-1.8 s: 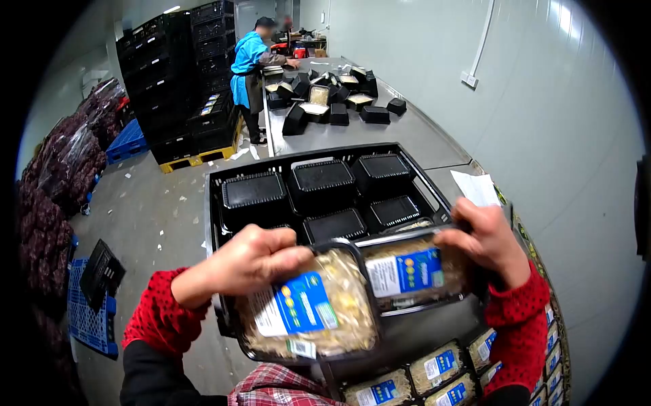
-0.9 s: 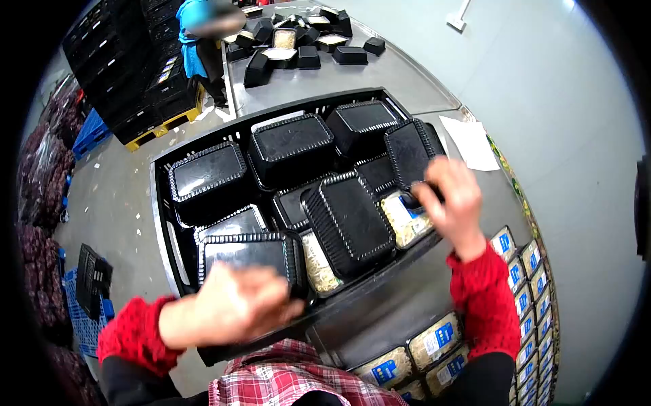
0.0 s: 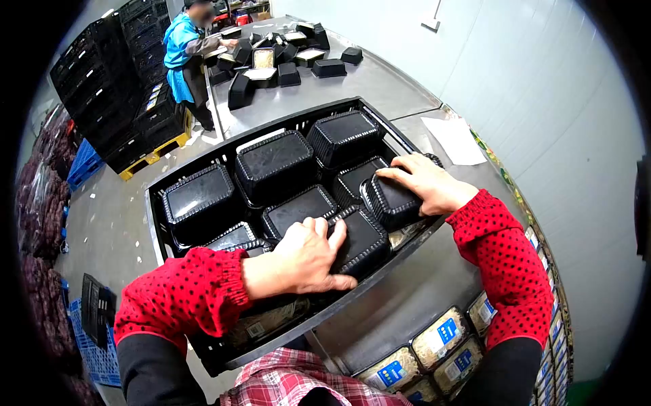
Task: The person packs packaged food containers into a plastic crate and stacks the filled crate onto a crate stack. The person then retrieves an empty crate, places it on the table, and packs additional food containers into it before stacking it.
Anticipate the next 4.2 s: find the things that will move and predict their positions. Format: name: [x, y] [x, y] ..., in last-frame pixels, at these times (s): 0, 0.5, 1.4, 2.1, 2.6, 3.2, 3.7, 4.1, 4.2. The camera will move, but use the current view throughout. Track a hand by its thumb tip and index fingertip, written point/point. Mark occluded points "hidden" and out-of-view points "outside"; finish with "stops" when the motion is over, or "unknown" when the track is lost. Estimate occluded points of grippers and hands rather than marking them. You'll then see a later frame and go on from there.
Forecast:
black plastic crate: [295, 223] [295, 223] [295, 223] [295, 223] [295, 223] [295, 223] [280, 223] [294, 221] [289, 217]
black food container with blue label: [254, 289] [247, 307] [245, 302] [245, 302] [245, 302] [245, 302] [245, 302] [244, 303] [224, 305]
black food container with blue label: [356, 241] [337, 247] [337, 247] [337, 247] [337, 247] [337, 247] [337, 247] [337, 248] [324, 261]
black food container with blue label: [395, 198] [401, 207] [406, 198] [406, 198] [406, 198] [406, 198] [406, 198] [407, 202] [414, 218]
black food container with blue label: [390, 373] [390, 373] [390, 373] [390, 375] [330, 397] [215, 248] [209, 246] [204, 250] [190, 250]
black food container with blue label: [440, 337] [440, 337] [440, 337] [442, 335] [485, 370] [285, 195] [293, 194] [293, 199] [284, 206]
black food container with blue label: hidden hidden hidden [492, 302] [553, 260] [383, 150] [375, 161] [380, 160] [387, 170]
left hand: [351, 280]/[337, 221] [267, 299]/[236, 273] outside/[333, 384] [400, 356]/[381, 353] [340, 361]/[288, 360] [220, 208]/[202, 208] [171, 258]/[144, 230] [176, 266]/[160, 250] [168, 264]/[157, 250]
right hand: [419, 197]/[383, 173] [380, 197]/[385, 187] [468, 276]/[467, 269] [449, 318]/[457, 310] [529, 287]/[548, 273] [291, 159]/[313, 151] [408, 137]/[419, 134] [407, 144]/[420, 153] [420, 154]/[425, 145]

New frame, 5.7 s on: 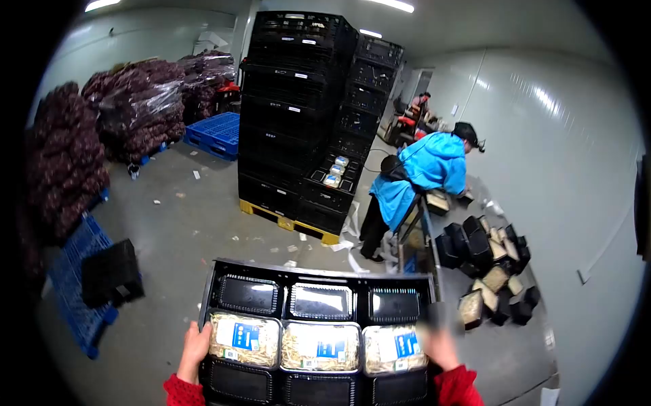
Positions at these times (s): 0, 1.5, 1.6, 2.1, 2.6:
black plastic crate: [318, 340] [311, 186] [313, 184] [337, 165] [341, 155]
black food container with blue label: [241, 384] hidden hidden [345, 165] hidden
black food container with blue label: [319, 391] [334, 183] [336, 181] [356, 159] hidden
black food container with blue label: [399, 390] [351, 180] [351, 178] [367, 155] hidden
black food container with blue label: [244, 340] [299, 173] [303, 169] [329, 156] [339, 145]
black food container with blue label: [320, 347] [316, 169] [318, 167] [341, 152] [345, 138]
black food container with blue label: [397, 348] [332, 170] [333, 169] [354, 151] [348, 136]
left hand: [207, 324]/[200, 326] [280, 183]/[286, 189] [284, 180]/[291, 185] [313, 173]/[317, 179] [332, 159]/[333, 165]
right hand: [426, 338]/[431, 335] [335, 155]/[340, 157] [335, 154]/[341, 157] [351, 133]/[357, 139] [347, 132]/[349, 130]

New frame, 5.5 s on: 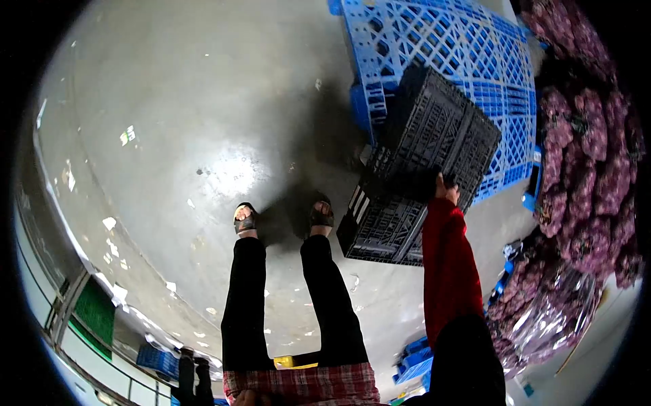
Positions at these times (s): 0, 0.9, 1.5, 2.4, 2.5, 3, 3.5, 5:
black folding plastic crate: [437, 142] [562, 362] [53, 248] [40, 208] [45, 211] [35, 206] [42, 237] [39, 228]
left hand: [268, 376]/[256, 375] outside/[253, 387] unknown

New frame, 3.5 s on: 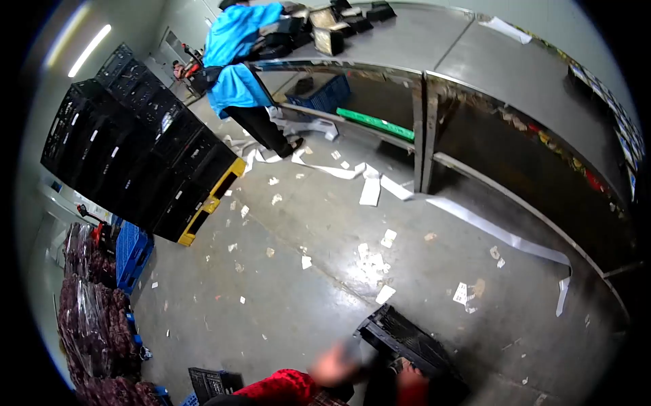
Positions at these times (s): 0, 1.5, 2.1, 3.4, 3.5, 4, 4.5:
black folding plastic crate: [407, 350] [394, 368] [530, 229] [539, 84] stops
left hand: [357, 361]/[346, 342] [335, 380]/[331, 372] [477, 366]/[479, 348] [634, 184]/[626, 173] [631, 180]/[623, 171] [624, 161]/[621, 168] unknown
right hand: [425, 380]/[412, 374] outside/[398, 401] unknown

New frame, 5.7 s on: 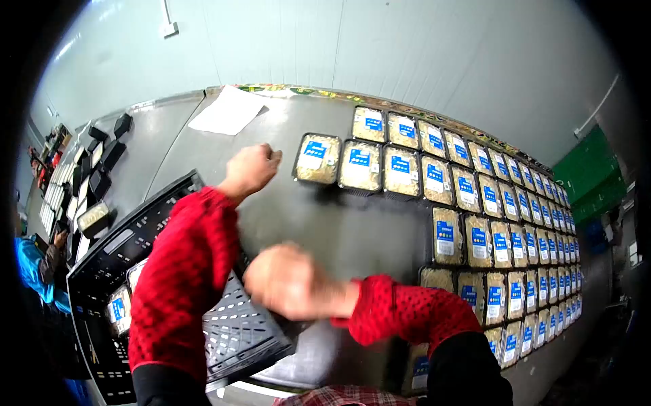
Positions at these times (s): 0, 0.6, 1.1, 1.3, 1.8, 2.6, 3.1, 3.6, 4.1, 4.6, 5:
black food container with blue label: [317, 158] [296, 206] [308, 218] [305, 211] [271, 209] [169, 179] [108, 381] [117, 350] [140, 344] [134, 343] [134, 343]
black food container with blue label: [360, 165] [351, 154] [340, 170] [340, 168] [317, 171] [280, 106] [131, 349] [163, 334] [176, 329] [164, 324] [162, 323]
black food container with blue label: [369, 124] [369, 124] [368, 118] [367, 120] [363, 133] [406, 101] [169, 316] [194, 288] [215, 292] [199, 310] [211, 299]
left hand: [273, 158]/[261, 165] [270, 217]/[267, 217] [312, 181]/[305, 180] [317, 168]/[304, 176] [282, 173]/[280, 172] [210, 89]/[191, 95] [103, 338]/[97, 342] [151, 363]/[144, 354] [147, 346]/[140, 333] [159, 342]/[154, 337] [184, 352]/[182, 347]
right hand: [271, 288]/[269, 280] [351, 182]/[349, 179] [371, 136]/[369, 132] [364, 137]/[364, 135] [334, 136]/[332, 134] [336, 40]/[345, 43] [118, 322]/[129, 304] [218, 334]/[198, 319] [210, 306]/[204, 299] [215, 310]/[188, 296] [223, 301]/[219, 296]

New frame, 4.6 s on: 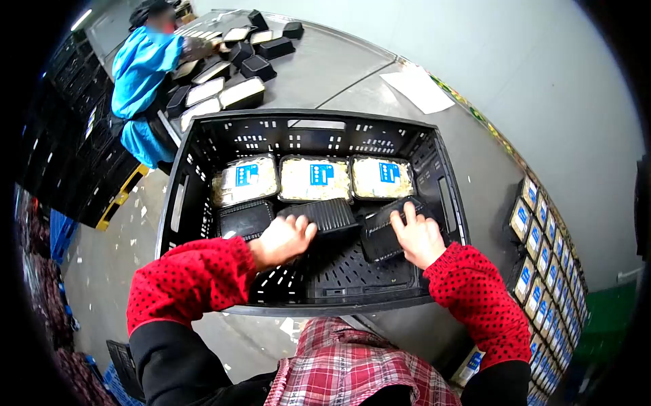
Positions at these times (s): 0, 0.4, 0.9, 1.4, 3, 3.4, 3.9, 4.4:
black folding plastic crate: [313, 213] [313, 213] [316, 205] [419, 227] [356, 236] stops
black food container with blue label: [315, 179] [315, 179] [315, 179] [392, 213] hidden [356, 198] stops
black food container with blue label: [382, 178] [382, 178] [382, 178] [419, 184] [409, 184] stops
black food container with blue label: [245, 220] [245, 220] [245, 220] [341, 281] [305, 261] stops
black food container with blue label: [320, 223] [317, 222] [317, 222] [407, 250] [367, 240] stops
black food container with blue label: [392, 229] [383, 226] [415, 231] [470, 234] [421, 223] stops
black food container with blue label: [520, 219] [520, 219] [520, 219] [520, 219] hidden [329, 322] [324, 314] [331, 313]
black food container with blue label: [530, 192] [530, 192] [530, 192] [530, 192] hidden [416, 290] [396, 288] [407, 284]
black food container with blue label: [532, 237] [532, 237] [532, 237] [532, 237] hidden [481, 213] [511, 199] [461, 248]
left hand: [301, 238]/[303, 231] [309, 260]/[310, 254] [229, 260]/[227, 235] [504, 215]/[499, 214] unknown
right hand: [411, 236]/[400, 212] [392, 233]/[392, 227] [332, 321]/[346, 304] [509, 294]/[521, 283] unknown

